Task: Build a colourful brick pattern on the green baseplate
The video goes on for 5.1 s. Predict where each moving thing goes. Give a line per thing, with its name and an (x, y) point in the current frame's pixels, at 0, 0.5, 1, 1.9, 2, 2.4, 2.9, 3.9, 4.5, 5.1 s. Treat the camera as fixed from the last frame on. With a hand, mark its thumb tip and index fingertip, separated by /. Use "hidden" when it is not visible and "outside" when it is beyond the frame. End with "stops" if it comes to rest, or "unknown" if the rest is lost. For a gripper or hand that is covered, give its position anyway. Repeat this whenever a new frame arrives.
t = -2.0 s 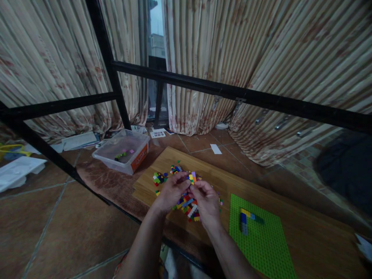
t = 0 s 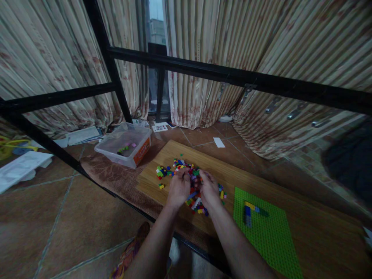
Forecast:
dark green long brick: hidden (197, 178) (197, 172) (270, 221) (273, 226) (262, 225) (262, 225) (258, 224) hidden hidden
small yellow brick: (189, 176) (187, 175) (198, 181) (220, 192) (230, 201) (239, 211) hidden hidden (273, 219) (279, 223)
left hand: (187, 174)/(192, 171) (193, 175)/(194, 172) (187, 178)/(186, 176) (229, 193)/(228, 193) (238, 203)/(237, 205) (244, 213)/(245, 216) (251, 219)/(240, 212) (251, 219)/(242, 215) (278, 214)/(274, 216) (285, 219)/(274, 230)
right hand: (199, 170)/(199, 173) (198, 175)/(199, 172) (193, 173)/(194, 171) (272, 225)/(267, 218) (274, 232)/(269, 225) (260, 228)/(257, 222) (260, 227)/(256, 223) (256, 227)/(254, 223) (269, 223)/(266, 215) (273, 228)/(270, 223)

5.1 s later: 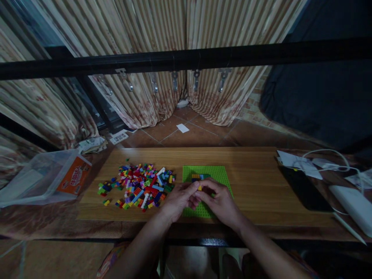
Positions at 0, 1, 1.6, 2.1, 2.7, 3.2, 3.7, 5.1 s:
small yellow brick: (200, 188) (205, 193) (186, 194) (170, 188) hidden hidden hidden hidden
small blue brick: hidden (198, 193) (148, 179) hidden hidden hidden hidden hidden
left hand: (200, 183)/(201, 194) (198, 184)/(203, 195) (153, 180)/(152, 178) (144, 190)/(149, 180) (104, 182)/(109, 179) (114, 173)/(120, 178) (125, 176)/(128, 176) (123, 176)/(128, 174)
right hand: (196, 194)/(195, 190) (203, 186)/(202, 184) (181, 197)/(180, 190) (172, 191)/(171, 184) (127, 178)/(127, 174) (124, 175)/(124, 174) (123, 178)/(126, 177) (120, 175)/(126, 174)

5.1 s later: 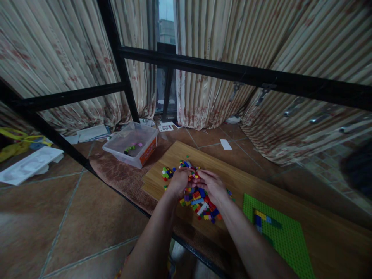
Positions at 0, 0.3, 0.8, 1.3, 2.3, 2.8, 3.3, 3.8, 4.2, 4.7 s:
small orange brick: hidden hidden hidden hidden hidden hidden hidden (193, 165) (199, 171) hidden
left hand: (193, 171)/(197, 172) (202, 172)/(198, 176) (188, 175)/(190, 176) (185, 179)/(190, 173) (189, 171)/(190, 176) (186, 178)/(185, 180) (182, 166)/(184, 172) (199, 166)/(198, 173) (202, 176)/(199, 183) (186, 182)/(188, 182)
right hand: (197, 171)/(197, 171) (196, 169)/(196, 170) (192, 173)/(190, 173) (191, 166)/(185, 161) (193, 178)/(185, 172) (187, 166)/(185, 166) (185, 161)/(182, 160) (198, 166)/(196, 164) (203, 169)/(200, 168) (205, 179)/(202, 175)

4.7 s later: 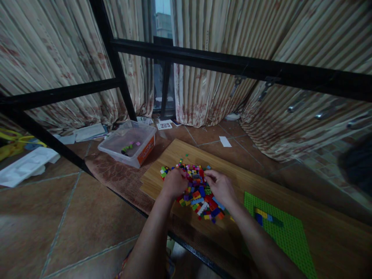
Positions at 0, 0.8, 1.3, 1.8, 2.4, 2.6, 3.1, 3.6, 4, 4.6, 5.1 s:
white and lime brick stack: (163, 172) (163, 172) (163, 172) (163, 172) (163, 172) (168, 170) (183, 162) (192, 170) (192, 172) (194, 174) (191, 169)
left hand: (185, 181)/(188, 181) (208, 177)/(206, 181) (199, 178)/(199, 182) (187, 177)/(184, 176) (155, 160)/(156, 162) (161, 160)/(163, 164) (189, 163)/(187, 171) (189, 170)/(191, 175) (187, 174)/(192, 174) (193, 167)/(195, 174) (201, 173)/(200, 174)
right hand: (205, 178)/(201, 174) (205, 172)/(202, 170) (203, 176)/(202, 173) (195, 172)/(191, 171) (166, 176)/(165, 172) (172, 169)/(171, 168) (186, 167)/(185, 166) (194, 169)/(190, 169) (195, 174)/(192, 171) (198, 169)/(194, 168) (204, 168)/(200, 167)

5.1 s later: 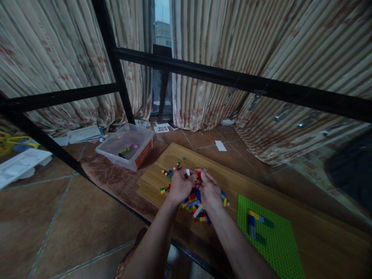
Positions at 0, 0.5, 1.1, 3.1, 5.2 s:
left hand: (198, 176)/(197, 177) (190, 181)/(192, 183) (176, 172)/(179, 172) unknown
right hand: (200, 171)/(197, 170) (209, 188)/(206, 186) (195, 178)/(191, 176) (181, 176)/(176, 175) (200, 174)/(198, 177)

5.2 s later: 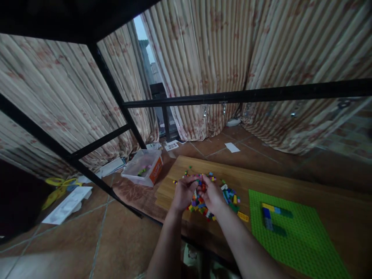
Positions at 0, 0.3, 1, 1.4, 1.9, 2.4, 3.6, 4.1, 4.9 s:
left hand: (199, 182)/(202, 180) (203, 181)/(202, 179) (203, 183)/(200, 178) (202, 184)/(199, 181) (186, 186)/(188, 185) (185, 185)/(189, 183) (185, 184)/(188, 184) (196, 180)/(196, 185) (199, 182)/(201, 181)

